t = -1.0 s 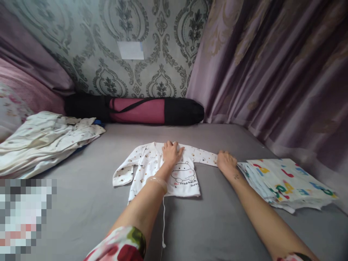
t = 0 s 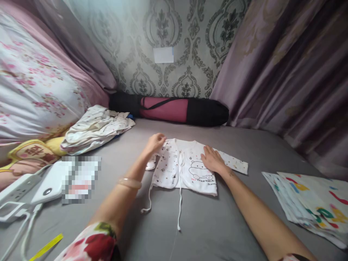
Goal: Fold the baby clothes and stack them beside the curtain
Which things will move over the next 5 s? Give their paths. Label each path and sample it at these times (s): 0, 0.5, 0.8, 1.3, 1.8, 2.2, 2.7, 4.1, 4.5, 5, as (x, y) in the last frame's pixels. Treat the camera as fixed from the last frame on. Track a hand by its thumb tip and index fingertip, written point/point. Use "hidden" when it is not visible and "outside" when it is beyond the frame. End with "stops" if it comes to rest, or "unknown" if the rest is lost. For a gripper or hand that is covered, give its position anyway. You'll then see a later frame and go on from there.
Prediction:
left hand: (168, 139)/(166, 137) (149, 158)/(143, 162) (147, 155)/(145, 156) (129, 152)/(135, 153) (139, 149)/(135, 151) (139, 152)/(136, 151) (132, 143)/(132, 145) (174, 180)/(173, 176) (173, 176)/(173, 178) (184, 172)/(184, 176)
right hand: (202, 154)/(204, 147) (175, 145)/(171, 141) (165, 146)/(166, 143) (164, 152)/(166, 143) (158, 149)/(161, 142) unknown

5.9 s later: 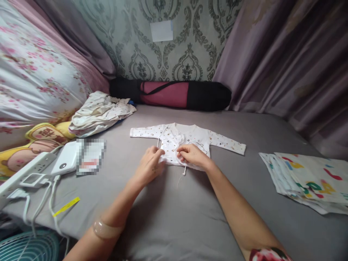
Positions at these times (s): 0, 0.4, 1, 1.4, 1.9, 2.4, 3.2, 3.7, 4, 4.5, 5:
left hand: (166, 163)/(168, 158) (158, 161)/(163, 160) unknown
right hand: (181, 154)/(175, 154) (177, 154)/(173, 153) (179, 147)/(176, 150) (181, 131)/(181, 132) (180, 133)/(180, 132) (186, 130)/(184, 131) (187, 133)/(185, 132) (188, 135)/(186, 129) (189, 147)/(188, 138) (192, 174)/(187, 163) (213, 144)/(210, 145)

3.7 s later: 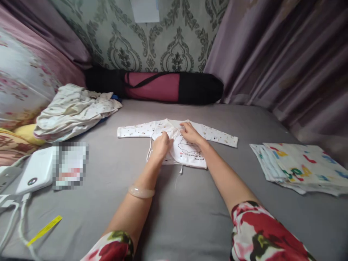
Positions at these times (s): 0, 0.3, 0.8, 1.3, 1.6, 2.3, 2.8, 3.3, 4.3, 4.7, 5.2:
left hand: (172, 141)/(169, 139) (173, 145)/(170, 140) (172, 144)/(173, 137) (211, 171)/(208, 165) (206, 167)/(206, 167) (190, 152)/(190, 146) (188, 159)/(182, 146) (165, 145)/(167, 142) (148, 154)/(146, 157) (149, 165)/(147, 166) (136, 154)/(137, 152)
right hand: (182, 131)/(180, 125) (185, 145)/(183, 134) (190, 173)/(184, 162) (209, 139)/(205, 140) (213, 141)/(205, 140) (196, 139)/(193, 132) (184, 131)/(187, 125) (164, 131)/(163, 122) (163, 144)/(158, 139) (161, 160)/(156, 158) (162, 162)/(158, 159)

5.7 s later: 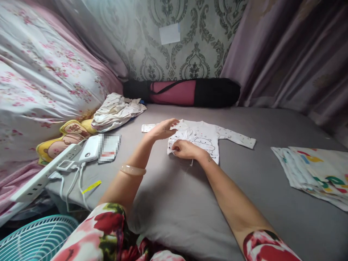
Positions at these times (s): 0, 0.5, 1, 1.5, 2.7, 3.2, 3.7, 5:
left hand: (175, 130)/(180, 124) (173, 151)/(170, 149) (164, 155)/(166, 155) (171, 149)/(166, 153) (170, 152)/(168, 153) (168, 153)/(167, 153) (169, 151)/(172, 151) (168, 152)/(170, 156)
right hand: (177, 153)/(174, 155) (174, 148)/(176, 153) (202, 144)/(201, 149) (215, 155)/(220, 163) (216, 161)/(209, 155) (215, 161)/(210, 156) (208, 147)/(206, 142) (180, 138)/(179, 140)

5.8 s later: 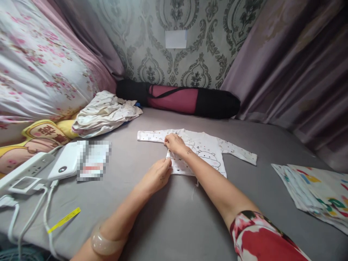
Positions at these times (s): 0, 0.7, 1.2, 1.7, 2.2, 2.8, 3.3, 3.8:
left hand: (169, 169)/(170, 172) (172, 166)/(173, 168) (171, 169)/(176, 163) (174, 172)/(181, 166) (174, 172)/(182, 164) (174, 169)/(177, 169) (219, 160)/(221, 162) (221, 155)/(221, 152)
right hand: (165, 143)/(165, 143) (173, 139)/(169, 138) (182, 147)/(183, 139) (202, 156)/(204, 146) (189, 166)/(190, 151) (186, 169)/(186, 155) (260, 151)/(255, 151) (253, 158)/(252, 156)

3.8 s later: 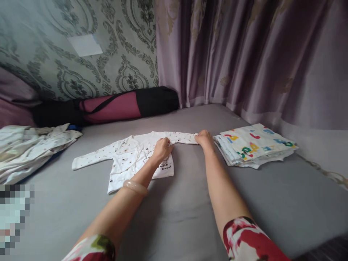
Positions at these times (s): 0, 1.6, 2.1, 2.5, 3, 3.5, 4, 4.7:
left hand: (170, 147)/(170, 143) (169, 143)/(168, 135) (171, 145)/(169, 135) unknown
right hand: (197, 138)/(198, 136) (191, 120)/(190, 122) (171, 116)/(169, 118) (165, 118)/(163, 120) (141, 134)/(143, 133) (155, 131)/(158, 126) (152, 137)/(160, 131) (135, 146)/(139, 138)

